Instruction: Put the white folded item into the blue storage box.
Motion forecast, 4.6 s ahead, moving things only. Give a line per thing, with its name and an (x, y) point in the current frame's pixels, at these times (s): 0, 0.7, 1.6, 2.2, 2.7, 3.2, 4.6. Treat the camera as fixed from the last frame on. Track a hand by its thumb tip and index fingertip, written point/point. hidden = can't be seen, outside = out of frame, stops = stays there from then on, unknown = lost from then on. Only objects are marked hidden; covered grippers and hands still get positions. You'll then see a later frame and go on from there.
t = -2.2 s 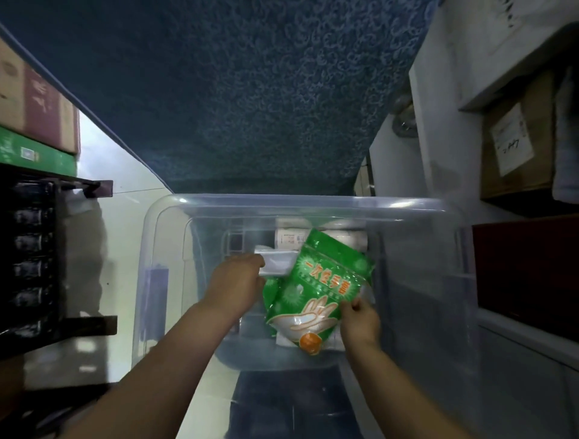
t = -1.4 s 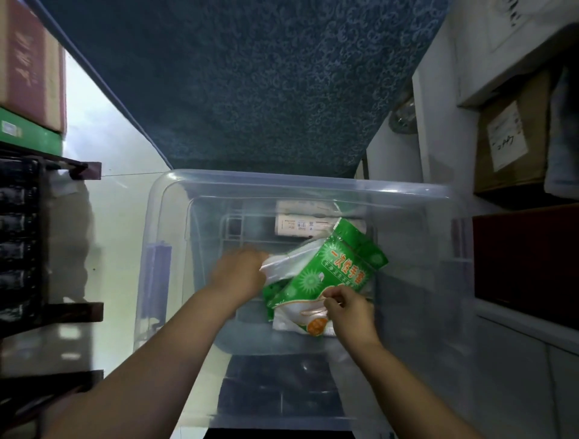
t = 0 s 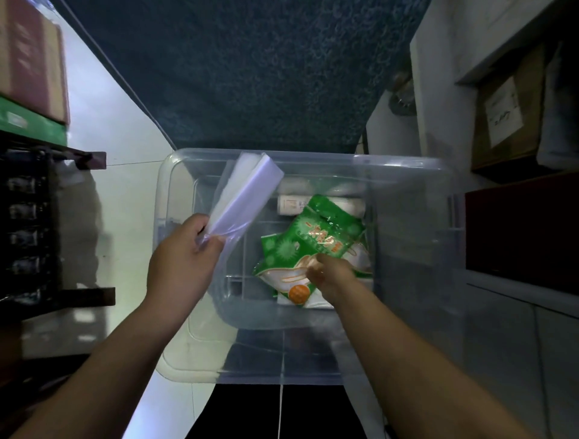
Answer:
white folded bundle of plastic bags: (241, 203) (260, 215) (496, 152) hidden hidden hidden outside
green pack of disposable gloves: (308, 249) (263, 259) stops
left hand: (216, 236)/(215, 240) (232, 245)/(238, 240) (532, 248)/(526, 240) unknown
right hand: (313, 257)/(314, 257) (335, 292)/(332, 279) unknown

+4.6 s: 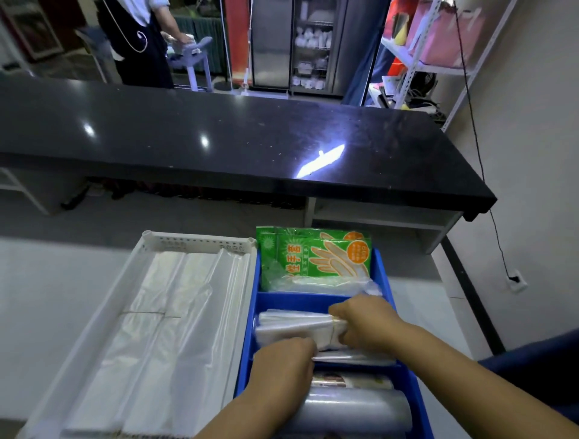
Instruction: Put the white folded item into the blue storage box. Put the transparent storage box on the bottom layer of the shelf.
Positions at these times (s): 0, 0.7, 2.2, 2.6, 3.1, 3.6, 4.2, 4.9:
white folded bundle of plastic bags: (308, 331) (311, 314) (317, 316) stops
left hand: (311, 355)/(312, 351) (292, 329)/(298, 321) outside outside outside outside outside outside
right hand: (343, 332)/(341, 325) (333, 304)/(332, 297) (176, 401)/(177, 397) outside outside outside outside outside

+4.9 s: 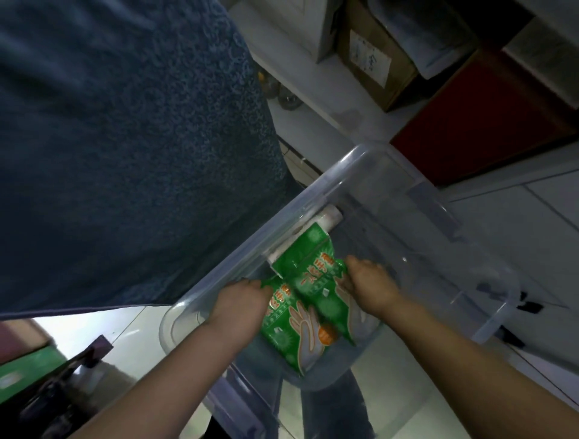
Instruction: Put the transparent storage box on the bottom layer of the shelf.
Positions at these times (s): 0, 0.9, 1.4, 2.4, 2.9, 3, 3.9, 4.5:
transparent storage box: (335, 299) (327, 331) (372, 410) outside outside outside outside outside
green pack of disposable gloves: (291, 326) (482, 130) stops
left hand: (239, 348)/(256, 319) (259, 243)/(267, 219) (322, 307)/(318, 295) outside outside outside outside outside
right hand: (341, 278)/(347, 268) (420, 381)/(452, 380) outside unknown

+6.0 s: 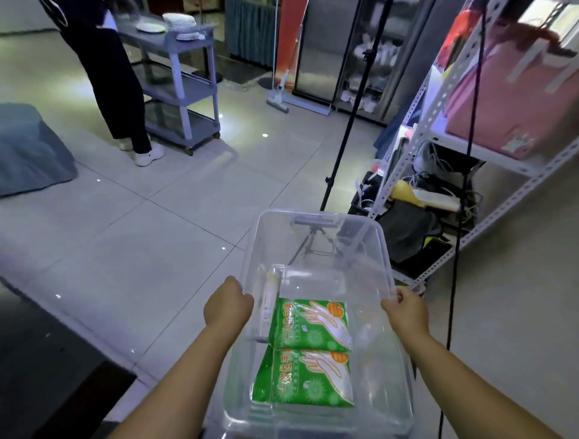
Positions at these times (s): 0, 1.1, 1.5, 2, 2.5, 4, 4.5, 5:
transparent storage box: (318, 326) (239, 167) (229, 137) (258, 109) (288, 96) (335, 161) (336, 170) (338, 174)
left hand: (240, 294)/(239, 293) (191, 149)/(188, 146) (191, 114)/(188, 113) (230, 88)/(227, 86) (269, 75)/(265, 76) (325, 147)/(322, 148) (326, 161)/(324, 162) (329, 155)/(329, 154)
right hand: (384, 303)/(385, 303) (273, 147)/(275, 145) (263, 123)/(266, 121) (287, 102)/(288, 101) (312, 90)/(314, 89) (351, 163)/(355, 165) (357, 174)/(360, 176) (351, 166)/(356, 168)

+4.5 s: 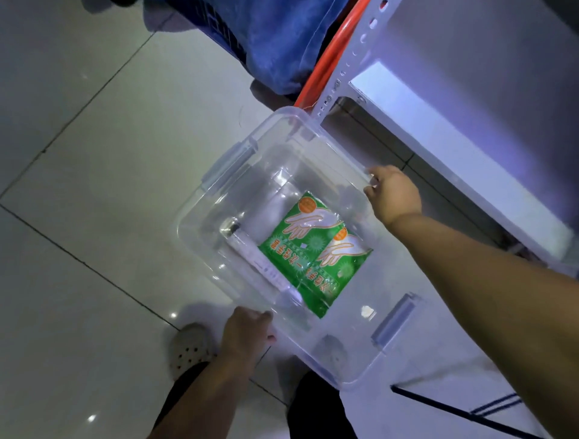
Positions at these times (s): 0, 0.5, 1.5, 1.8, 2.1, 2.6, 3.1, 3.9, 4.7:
transparent storage box: (294, 249) (313, 246) (313, 246) (313, 246) (313, 246) (313, 246) (313, 246) (323, 254) (341, 270)
transparent box lid: outside outside outside outside (410, 274) (316, 236) (317, 239) (321, 247) (341, 266)
left hand: (299, 327)/(283, 321) (270, 313)/(280, 324) outside (527, 274)/outside (318, 309)/(384, 297) (220, 313)/(252, 309) (253, 311)/(261, 313) (251, 229)/(232, 188) (257, 221)/(247, 215)
right hand: (369, 187)/(366, 170) (415, 242)/(421, 220) outside outside outside (349, 415)/(367, 382) (400, 345)/(410, 342) (411, 311)/(407, 324) (439, 330)/(435, 334)

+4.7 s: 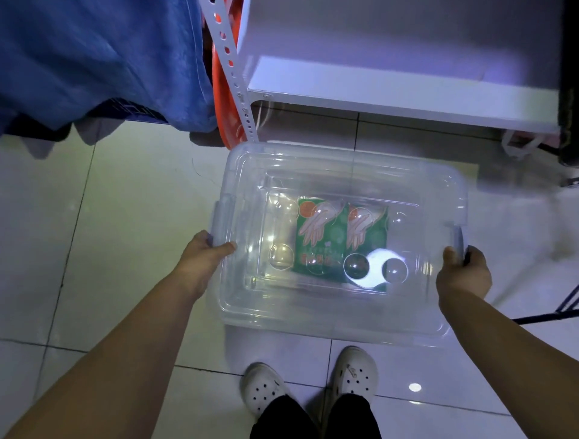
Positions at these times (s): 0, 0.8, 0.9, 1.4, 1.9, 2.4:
transparent storage box: (337, 244) (369, 252) (405, 249) outside outside outside
transparent box lid: (339, 241) (368, 248) (402, 245) outside outside outside
left hand: (235, 244)/(223, 244) (220, 240)/(206, 224) (226, 225)/(211, 201) outside outside (473, 62)/(469, 33)
right hand: (454, 248)/(456, 254) (510, 266)/(503, 269) (564, 276)/(558, 288) outside outside outside

